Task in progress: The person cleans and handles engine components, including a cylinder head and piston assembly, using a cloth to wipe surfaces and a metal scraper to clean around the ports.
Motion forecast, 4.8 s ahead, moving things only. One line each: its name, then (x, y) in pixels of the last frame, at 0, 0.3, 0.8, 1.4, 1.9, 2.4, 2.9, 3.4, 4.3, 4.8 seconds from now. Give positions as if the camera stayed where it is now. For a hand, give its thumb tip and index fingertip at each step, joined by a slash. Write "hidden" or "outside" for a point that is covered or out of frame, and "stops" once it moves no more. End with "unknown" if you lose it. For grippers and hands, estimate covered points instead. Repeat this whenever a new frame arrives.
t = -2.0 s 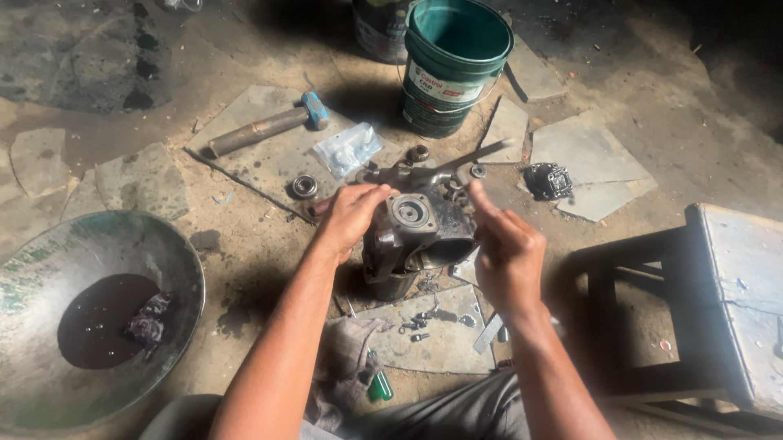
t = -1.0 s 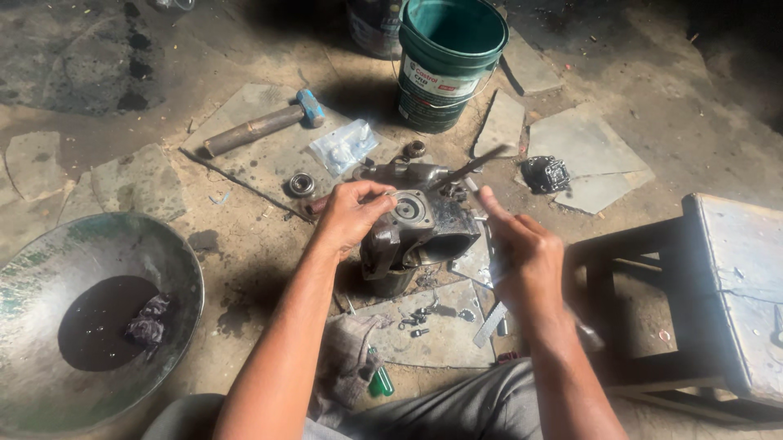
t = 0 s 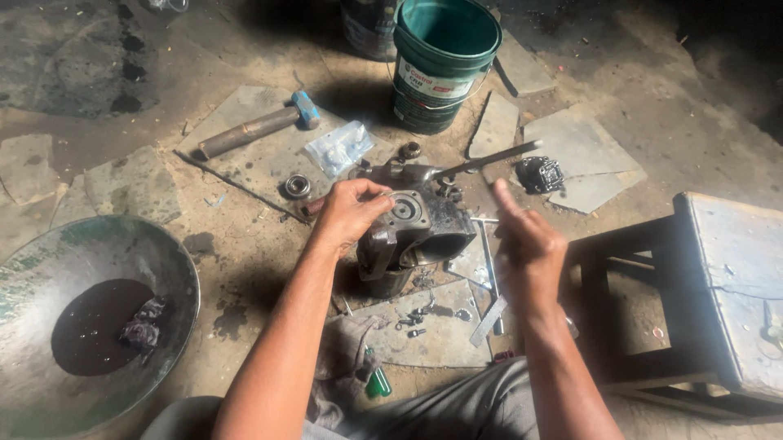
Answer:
T-handle socket wrench: (508, 216) (497, 222) (546, 218) (485, 263) (488, 279) stops
grey wiping cloth: (346, 358) (346, 358) (346, 358) (346, 358) (319, 405) (315, 402) (347, 380) (391, 351) (361, 302) (386, 320)
left hand: (394, 202)/(393, 194) (392, 203)/(392, 196) (399, 203)/(389, 202) (341, 280)/(325, 265) (329, 350)/(320, 341) (293, 307)/(329, 283) (325, 345)/(318, 313) (304, 338)/(314, 313) (320, 333)/(298, 311) (311, 336)/(328, 331)
right hand: (516, 237)/(500, 185) (490, 227)/(474, 191) (541, 239)/(535, 189) (482, 266)/(479, 254) (365, 374)/(370, 306) (304, 377)/(320, 317) (352, 350)/(318, 351) (338, 424)/(322, 369) (355, 370)/(339, 364) (350, 361)/(346, 316)

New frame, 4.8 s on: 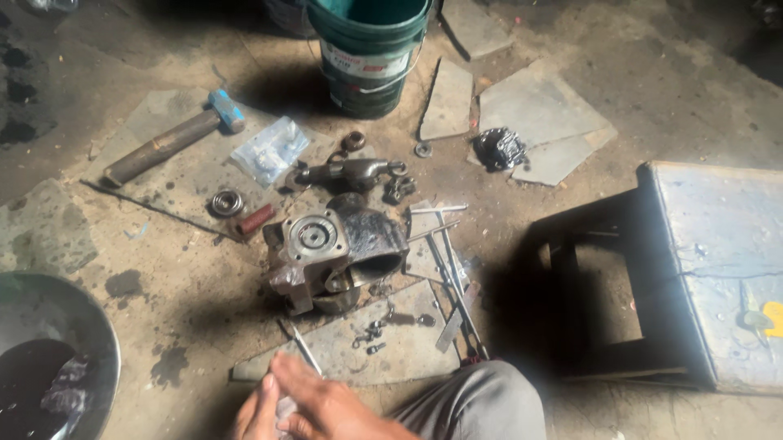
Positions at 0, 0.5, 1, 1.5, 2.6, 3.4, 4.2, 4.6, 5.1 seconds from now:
grey wiping cloth: (285, 413) (295, 375) (289, 416) outside outside outside outside outside outside
left hand: (263, 378)/(286, 364) (270, 412)/(253, 387) (248, 405)/(249, 386) (151, 401)/(152, 377) (190, 398)/(174, 383) (312, 425)/(312, 394) outside/(365, 435) (316, 416)/(288, 386) (271, 405)/(266, 397)
right hand: (289, 422)/(278, 371) (328, 348)/(325, 338) (349, 339)/(336, 324) (344, 357)/(344, 356) (318, 394)/(308, 381) (306, 430)/(301, 402) (315, 418)/(316, 398) (317, 416)/(323, 411) (321, 429)/(320, 384)

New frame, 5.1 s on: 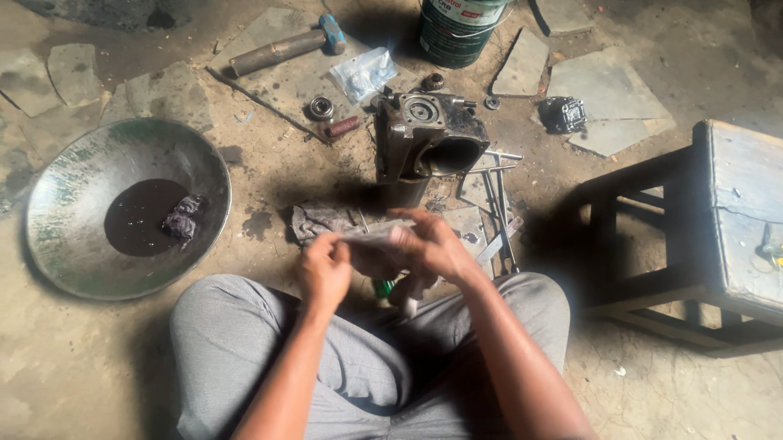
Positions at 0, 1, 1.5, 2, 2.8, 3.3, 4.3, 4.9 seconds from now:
grey wiping cloth: (382, 254) (462, 165) (409, 205) (366, 236) (362, 253) (373, 265) (357, 238) (373, 243)
dark metal flanged cover: (564, 114) (564, 114) (551, 118) (547, 140) (399, 212) (403, 221) (411, 219) (422, 224)
left hand: (343, 241)/(340, 234) (500, 108)/(501, 106) (524, 75)/(524, 74) (467, 197)/(467, 194) (370, 251)/(377, 248) (395, 278)/(380, 248) (379, 232)/(384, 230) (393, 263)/(393, 248)
right hand: (394, 239)/(392, 220) (553, 133)/(580, 122) (546, 134)/(569, 122) (569, 158)/(530, 143) (392, 243)/(407, 196) (405, 247)/(413, 204) (412, 256)/(405, 213) (444, 224)/(416, 222)

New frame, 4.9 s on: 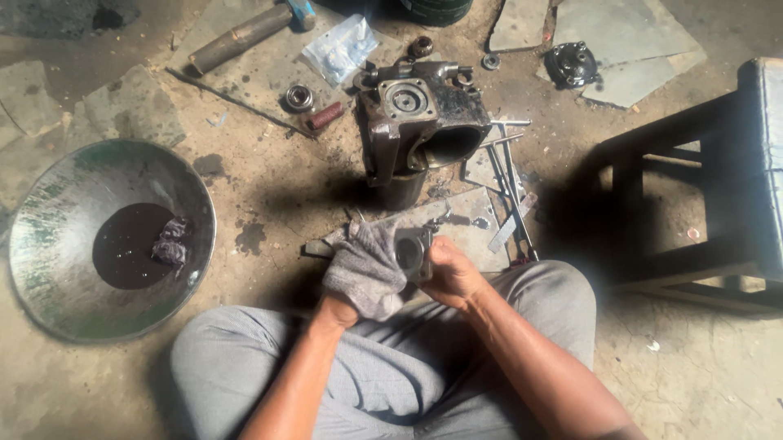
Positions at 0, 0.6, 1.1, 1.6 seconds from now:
dark metal flanged cover: (411, 253) (404, 271) (383, 251) (390, 250)
left hand: (389, 289)/(387, 271) (391, 274)/(388, 268) (360, 243)/(380, 228) (369, 258)/(383, 248)
right hand: (437, 248)/(408, 244) (426, 257)/(413, 271) (377, 279)/(394, 230) (383, 277)/(399, 221)

